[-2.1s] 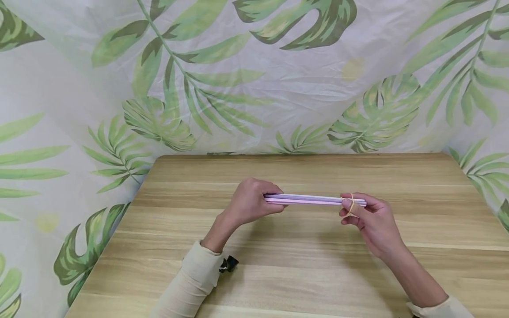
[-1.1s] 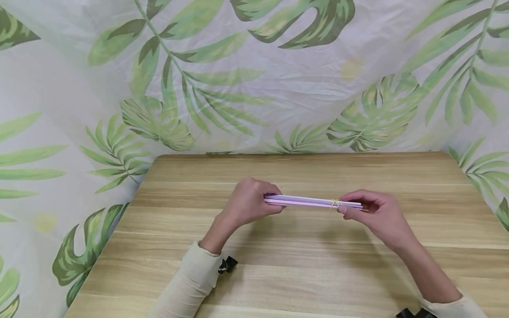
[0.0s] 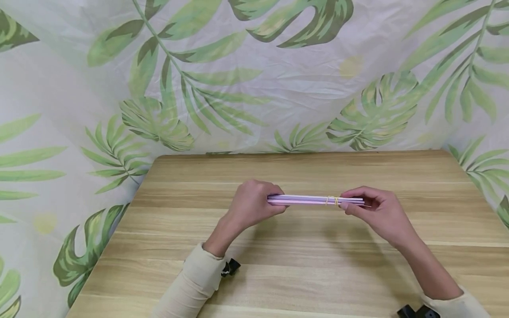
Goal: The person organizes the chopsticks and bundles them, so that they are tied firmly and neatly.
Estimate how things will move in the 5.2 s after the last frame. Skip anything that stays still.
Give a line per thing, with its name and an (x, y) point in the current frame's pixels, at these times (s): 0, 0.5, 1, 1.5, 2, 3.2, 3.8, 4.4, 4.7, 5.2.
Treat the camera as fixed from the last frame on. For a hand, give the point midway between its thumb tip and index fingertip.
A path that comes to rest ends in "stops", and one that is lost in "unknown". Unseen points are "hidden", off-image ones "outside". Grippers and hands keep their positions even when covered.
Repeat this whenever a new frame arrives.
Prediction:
bundle of pink and purple chopsticks: (306, 201) (310, 204) (306, 201) (306, 202) (310, 206) stops
yellow rubber band: (335, 201) (334, 205) (330, 201) (329, 201) (328, 208) (326, 206) (326, 210) (323, 207) (323, 211) (320, 208)
left hand: (273, 202) (277, 205) (274, 202) (273, 203) (278, 207) (279, 208) (283, 211) (281, 209) (286, 213) (282, 210)
right hand: (331, 202) (323, 205) (323, 201) (325, 203) (312, 209) (315, 207) (309, 211) (312, 209) (306, 212) (311, 210)

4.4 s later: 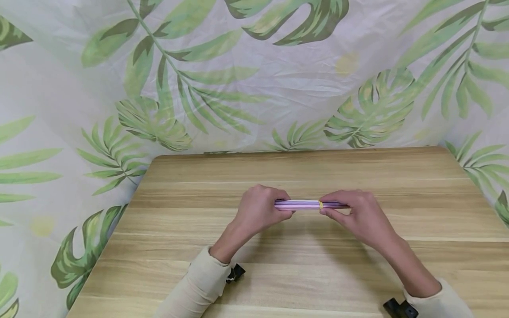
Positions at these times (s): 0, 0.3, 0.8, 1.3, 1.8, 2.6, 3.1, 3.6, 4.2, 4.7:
right hand: (311, 207) (304, 210) (309, 208) (307, 208) (307, 209) (300, 212) (304, 211) stops

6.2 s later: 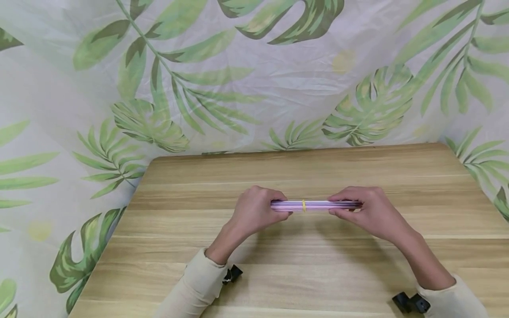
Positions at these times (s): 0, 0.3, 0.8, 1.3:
left hand: (277, 209) (275, 209) (267, 208) (261, 209)

